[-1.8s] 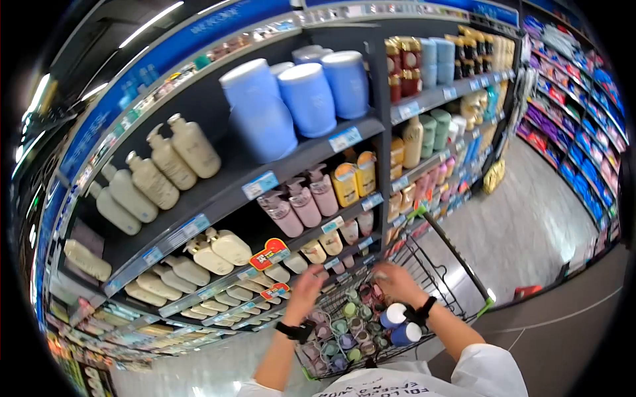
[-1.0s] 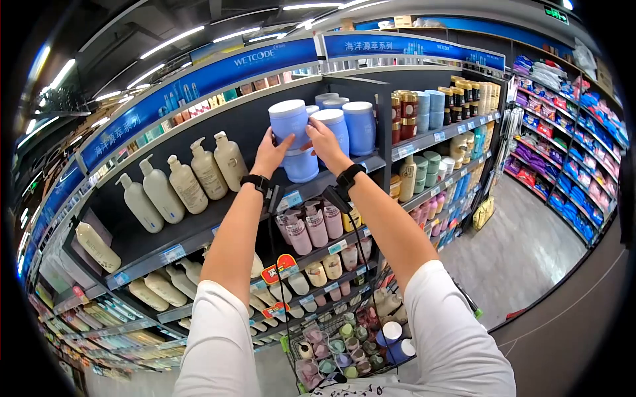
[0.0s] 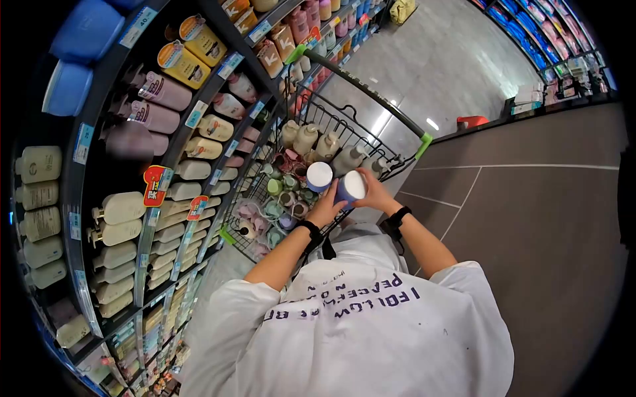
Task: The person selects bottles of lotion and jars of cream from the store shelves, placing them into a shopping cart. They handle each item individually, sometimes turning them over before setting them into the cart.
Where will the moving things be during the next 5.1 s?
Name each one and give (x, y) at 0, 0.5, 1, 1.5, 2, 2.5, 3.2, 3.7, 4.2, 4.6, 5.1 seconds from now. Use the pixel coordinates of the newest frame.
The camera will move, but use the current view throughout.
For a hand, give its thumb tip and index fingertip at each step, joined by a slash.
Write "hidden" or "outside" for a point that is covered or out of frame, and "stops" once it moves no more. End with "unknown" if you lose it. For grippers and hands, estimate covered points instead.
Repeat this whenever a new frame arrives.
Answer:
short blue jar with white lid: (352, 187) (354, 183) (350, 186) (386, 145) stops
wire shopping cart with green corners: (313, 169) (313, 169) (313, 169) (308, 175) (297, 171) (307, 168) (317, 159) (317, 146) (327, 143) stops
left hand: (345, 200)/(335, 176) (344, 195)/(337, 178) (266, 237)/(269, 232) (263, 264)/(266, 262) (297, 259)/(285, 250) (313, 241)/(306, 239) (296, 228)/(296, 228) (195, 214)/(194, 207) (79, 94)/(88, 75) (84, 79)/(102, 56) (84, 81)/(113, 46)
right hand: (354, 203)/(356, 167) (356, 195)/(359, 167) (354, 196)/(361, 168) (386, 182)/(395, 166) (404, 120)/(412, 109) (403, 112)/(413, 115) (415, 92)/(424, 96) (397, 69)/(392, 45) unknown

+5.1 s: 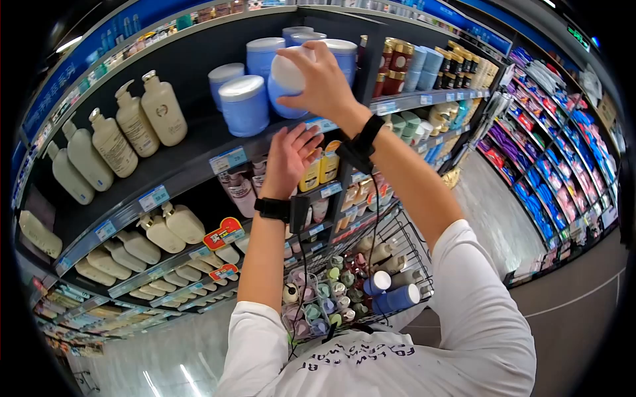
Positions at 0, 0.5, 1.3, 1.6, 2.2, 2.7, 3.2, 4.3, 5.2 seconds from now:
tall blue jar with white lid: (290, 85) (369, 173) (375, 255) (373, 261) stops
tall blue jar with white lid: (340, 60) (340, 60) (340, 60) (340, 60) (340, 60) (340, 60) (333, 73) (361, 123) (365, 241)
left hand: (284, 126)/(307, 122) (326, 191)/(341, 180) (366, 254)/(362, 258) (364, 258)/(361, 264) (371, 259)/(368, 263) (337, 212)/(338, 209) (340, 132)/(337, 122) (324, 140)/(338, 131) (359, 238)/(358, 239)
right hand: (284, 96)/(280, 51) (374, 201)/(386, 156) (382, 257)/(383, 236) (378, 264)/(377, 245) (375, 268)/(374, 244) (387, 189)/(386, 170) (329, 53)/(336, 26) (387, 123)/(385, 78) (368, 241)/(371, 221)

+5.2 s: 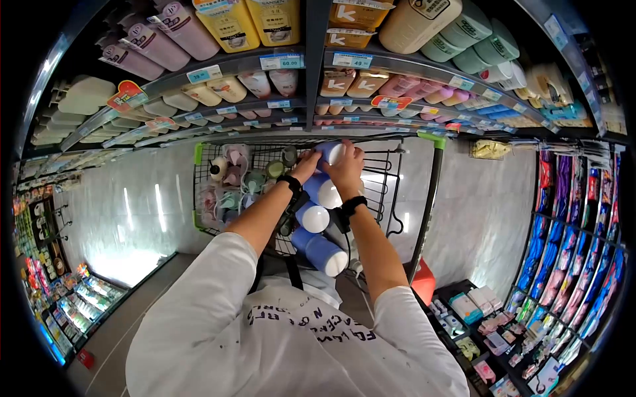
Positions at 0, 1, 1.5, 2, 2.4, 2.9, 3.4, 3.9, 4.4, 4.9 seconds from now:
tall blue jar with white lid: (330, 154) (372, 143) stops
wire shopping cart with green corners: (303, 198) (298, 197) (316, 184) (333, 181) (351, 185) (368, 189) (393, 193) (415, 218) stops
left hand: (320, 148)/(323, 146) (188, 188)/(190, 187) (213, 211)/(214, 209) (227, 204)/(221, 202) (256, 210)/(250, 206) (275, 204)/(274, 204) (324, 125)/(335, 117) unknown
right hand: (324, 162)/(346, 137) (399, 254)/(410, 244) (409, 273)/(417, 274) (423, 275)/(429, 278) (453, 275)/(456, 275) (469, 270)/(473, 270) (507, 222)/(522, 216) unknown

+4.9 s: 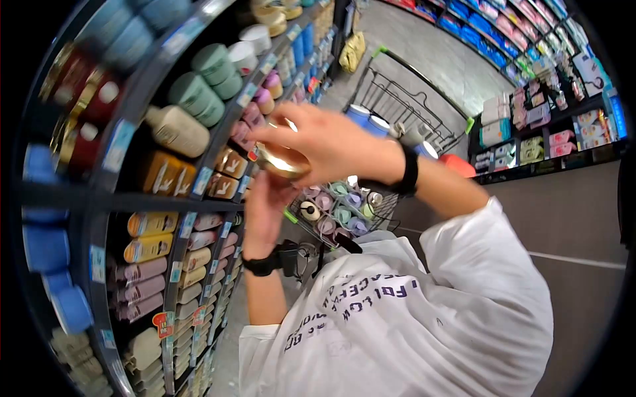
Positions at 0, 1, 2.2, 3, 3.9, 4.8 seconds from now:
dark red jar with gold lid: (281, 154) (394, 188) (390, 192) (383, 200) stops
dark red jar with gold lid: (79, 146) (79, 146) (79, 146) (79, 146) (59, 170) (126, 192)
left hand: (260, 169)/(278, 157) (390, 187)/(386, 187) (386, 194)/(384, 195) (197, 190)/(201, 173) (103, 214)/(98, 179) (131, 209)/(131, 168)
right hand: (293, 174)/(258, 129) (400, 192)/(402, 181) (393, 203)/(394, 188) (196, 146)/(176, 136) (82, 172)/(54, 161) (174, 201)/(132, 155)

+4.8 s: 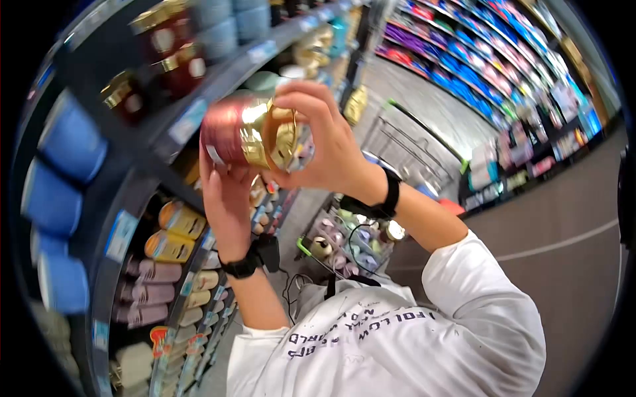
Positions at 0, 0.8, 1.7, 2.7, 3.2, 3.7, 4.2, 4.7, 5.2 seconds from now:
dark red jar with gold lid: (250, 133) (405, 223) (400, 228) stops
dark red jar with gold lid: (162, 32) (162, 32) (162, 32) (162, 32) (160, 28) (334, 93) (391, 205) (382, 216) (387, 210)
left hand: (216, 167)/(222, 134) (399, 233)/(391, 222) (403, 221)/(393, 220) (253, 122)/(229, 95) (157, 34)/(136, 36) (332, 113)/(294, 66) (393, 203)/(382, 199) (378, 216)/(370, 213) (369, 214)/(364, 212)
right hand: (277, 164)/(280, 102) (408, 227)/(413, 208) (419, 255)/(423, 244) (322, 85)/(312, 59) (181, 35)/(180, 9) (330, 136)/(351, 56) (392, 213)/(403, 194) (389, 227)/(389, 218) (392, 220)/(388, 214)

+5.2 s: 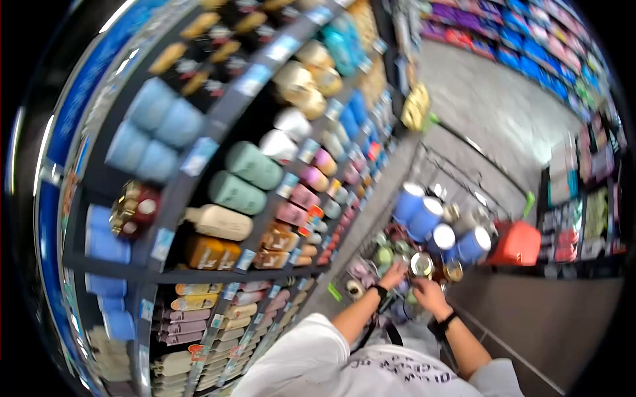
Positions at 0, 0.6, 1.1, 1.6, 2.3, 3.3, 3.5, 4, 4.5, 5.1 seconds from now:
light blue cream tub: (127, 147) (127, 147) (102, 152) (359, 253) (430, 257) hidden hidden hidden (440, 242) (440, 242)
light blue cream tub: (157, 162) (157, 162) (157, 162) (157, 162) hidden (160, 160) (159, 157) (115, 217) (424, 234) (423, 227)
left hand: (404, 264)/(402, 258) (106, 199)/(93, 187) (109, 153)/(80, 153) (362, 279)/(353, 230) (426, 267)/(426, 244) (156, 152)/(133, 134) (160, 154)/(139, 138) (130, 214)/(79, 193) (423, 248)/(433, 213) (427, 233)/(436, 210)
right hand: (414, 287)/(413, 277) (173, 188)/(168, 161) (132, 192)/(130, 143) (361, 283)/(357, 227) (427, 272)/(435, 253) (180, 203)/(162, 172) (173, 199)/(163, 162) (194, 234)/(173, 184) (475, 255)/(478, 245) (525, 214)/(515, 212)

